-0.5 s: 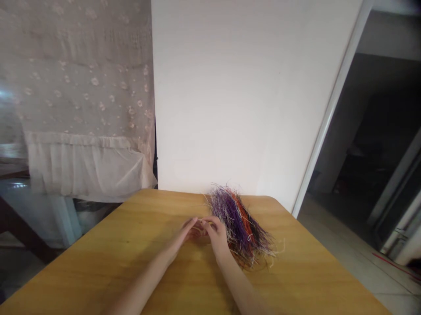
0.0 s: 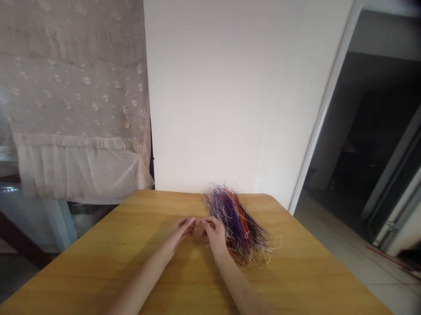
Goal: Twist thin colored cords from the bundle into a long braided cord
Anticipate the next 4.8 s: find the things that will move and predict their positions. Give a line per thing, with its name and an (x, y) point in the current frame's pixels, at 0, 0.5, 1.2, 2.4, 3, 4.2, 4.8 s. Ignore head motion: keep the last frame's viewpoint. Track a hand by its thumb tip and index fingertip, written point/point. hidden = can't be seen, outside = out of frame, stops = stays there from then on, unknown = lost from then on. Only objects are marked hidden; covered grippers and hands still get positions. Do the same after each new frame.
cream-colored cord: (199, 220) (197, 221) (197, 221) (199, 222) (203, 224) (202, 224) (206, 225)
left hand: (193, 218)/(196, 221) (194, 218)/(196, 221) (193, 218)/(196, 221) (194, 219)/(197, 219) (203, 229)/(203, 234) (207, 232)/(204, 247) (208, 229)/(207, 243)

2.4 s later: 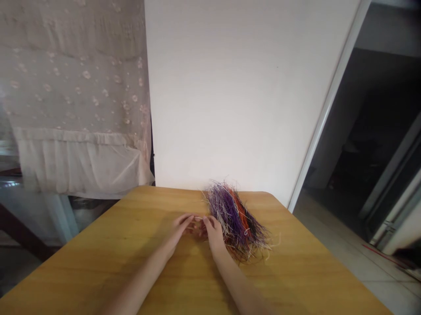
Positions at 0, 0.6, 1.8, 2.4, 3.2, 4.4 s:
cream-colored cord: (199, 218) (203, 221) (202, 220) (206, 221) (210, 221) (205, 220)
left hand: (194, 215)/(197, 216) (203, 225)/(203, 230) (207, 229)/(204, 242) (208, 225)/(207, 239) (210, 228)/(208, 243) (205, 223)/(203, 237)
right hand: (201, 215)/(199, 216) (204, 214)/(203, 214) (200, 215)/(199, 220) (207, 211)/(203, 214) (212, 209)/(208, 213) (205, 212)/(203, 212)

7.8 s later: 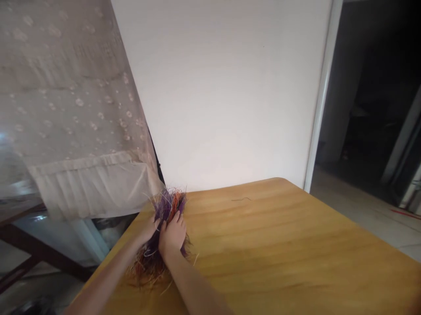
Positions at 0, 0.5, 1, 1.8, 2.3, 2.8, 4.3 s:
short dark cord: (241, 199) (241, 199) (239, 201) (234, 204) (230, 203) (211, 212) (195, 224)
right hand: (166, 221)/(180, 211) (170, 214)/(175, 208) (244, 208)/(244, 202) (238, 214)/(238, 209) (230, 220)/(229, 214) (218, 233)/(213, 231) (235, 198)/(239, 195)

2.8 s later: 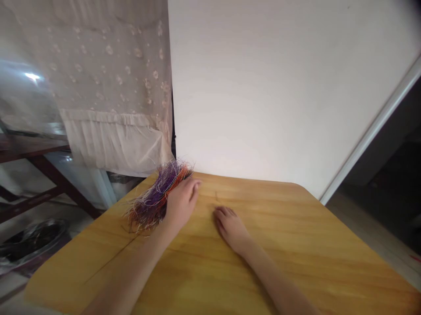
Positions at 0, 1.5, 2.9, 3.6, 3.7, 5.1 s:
short dark cord: (216, 198) (199, 204) stops
thin tan cord: hidden hidden hidden (185, 208) (191, 202) (233, 204)
left hand: (197, 187)/(202, 186) (186, 202)/(183, 199) (185, 198)/(184, 197) (185, 201)/(182, 197) (185, 201)/(182, 197) (224, 215)/(226, 224)
right hand: (217, 220)/(213, 216) (244, 192)/(249, 190) (183, 220)/(181, 216) (186, 209)/(184, 210) (193, 201)/(193, 203) (245, 192)/(242, 190)

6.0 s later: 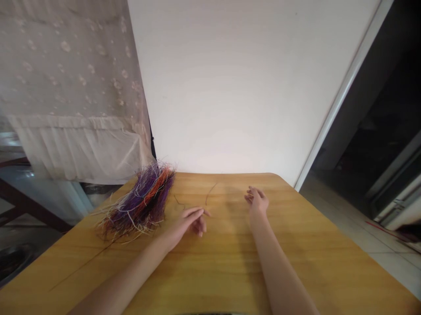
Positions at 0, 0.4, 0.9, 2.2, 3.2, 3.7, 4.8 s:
thin tan cord: (227, 199) (194, 201) (196, 203) (218, 207) (228, 212) (230, 213) (212, 194)
left hand: (205, 211)/(210, 218) (197, 201)/(200, 206) (200, 204)/(205, 210) (216, 224)/(215, 235) (225, 238)/(227, 253) (224, 240)/(225, 255) (202, 202)/(209, 206)
right hand: (249, 184)/(248, 183) (196, 200)/(194, 201) (198, 198)/(197, 197) (226, 185)/(225, 183) (240, 182)/(237, 181) (244, 182)/(242, 180) (222, 184)/(220, 184)

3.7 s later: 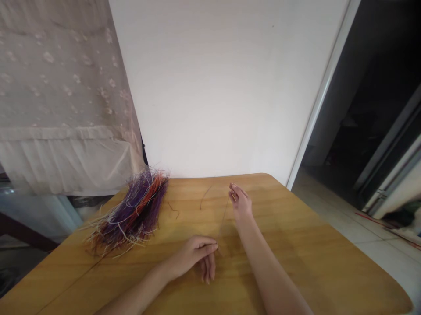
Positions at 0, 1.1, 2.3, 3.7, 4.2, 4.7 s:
thin tan cord: (224, 215) (205, 198) (201, 195) (210, 208) hidden hidden
left hand: (219, 243)/(220, 259) (195, 207)/(202, 211) (191, 208)/(196, 213) (211, 219)/(216, 230) unknown
right hand: (237, 184)/(235, 182) (215, 187)/(213, 187) (211, 176)/(210, 179) (207, 181)/(210, 180) (146, 218)/(139, 221) (147, 222)/(140, 226)

